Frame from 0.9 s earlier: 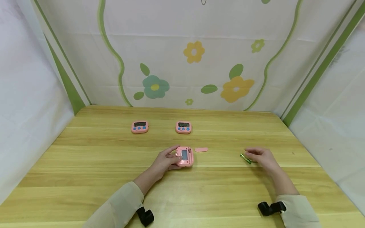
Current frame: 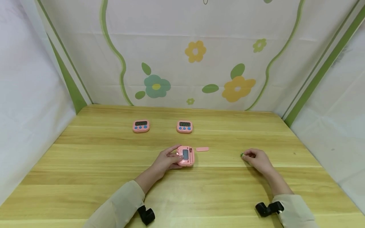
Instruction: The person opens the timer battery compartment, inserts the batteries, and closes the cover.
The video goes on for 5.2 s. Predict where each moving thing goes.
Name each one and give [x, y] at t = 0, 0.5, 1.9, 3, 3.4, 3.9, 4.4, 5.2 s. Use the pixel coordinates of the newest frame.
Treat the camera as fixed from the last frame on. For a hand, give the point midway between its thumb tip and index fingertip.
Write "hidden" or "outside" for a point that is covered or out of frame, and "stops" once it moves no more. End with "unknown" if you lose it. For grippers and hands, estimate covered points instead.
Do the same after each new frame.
green battery: [244, 156] [225, 149] [190, 152] stops
right hand: [244, 157] [223, 145] [190, 151] [190, 153] [206, 145] [203, 149] [205, 149] [202, 147]

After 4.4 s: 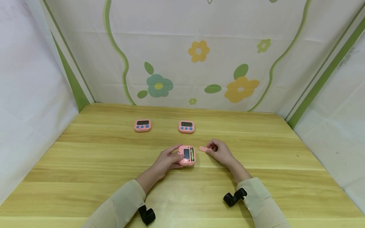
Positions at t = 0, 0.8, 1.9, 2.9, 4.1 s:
pink battery cover: [205, 149] [203, 151] [193, 153] [193, 152] hidden
right hand: [206, 150] [204, 147] [192, 149] [192, 148] [189, 151]

